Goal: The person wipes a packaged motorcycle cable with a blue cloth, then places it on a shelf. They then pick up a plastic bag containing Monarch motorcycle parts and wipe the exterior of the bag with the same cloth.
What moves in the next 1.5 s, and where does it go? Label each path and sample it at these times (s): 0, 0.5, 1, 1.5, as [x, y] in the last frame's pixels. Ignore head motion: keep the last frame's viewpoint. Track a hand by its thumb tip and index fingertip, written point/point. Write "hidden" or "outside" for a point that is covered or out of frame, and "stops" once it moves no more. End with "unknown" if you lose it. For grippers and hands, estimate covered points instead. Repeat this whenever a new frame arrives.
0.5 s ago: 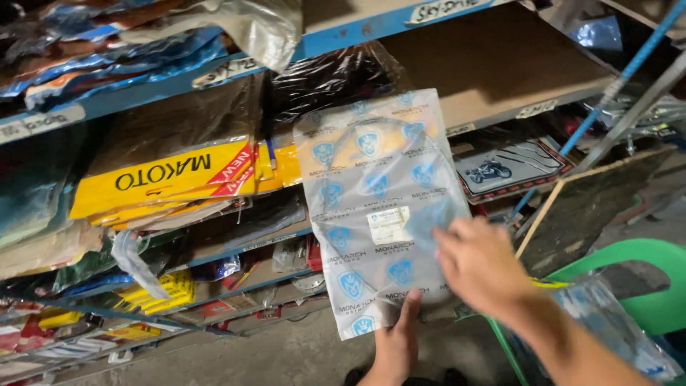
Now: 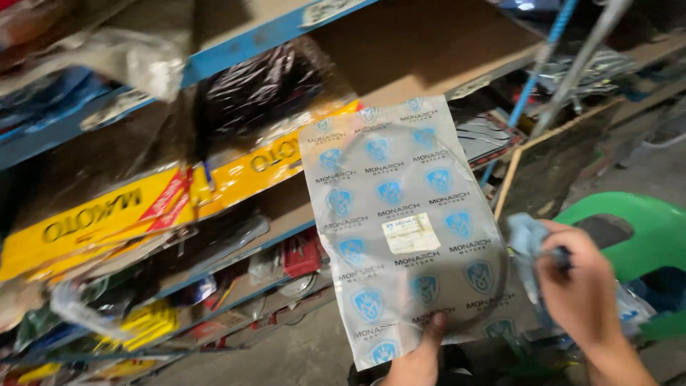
Monarch plastic bag with coiled cable: [405, 227] [466, 208] [487, 176] [466, 161]
blue cloth: [527, 249] [548, 245] [564, 243] hidden
left hand: [440, 321]/[419, 277] [515, 290]/[501, 265] [460, 244]/[454, 227] [443, 221]/[428, 214]
right hand: [543, 261]/[544, 247] [570, 273]/[559, 268] [561, 209]/[554, 207] [530, 174]/[541, 171]

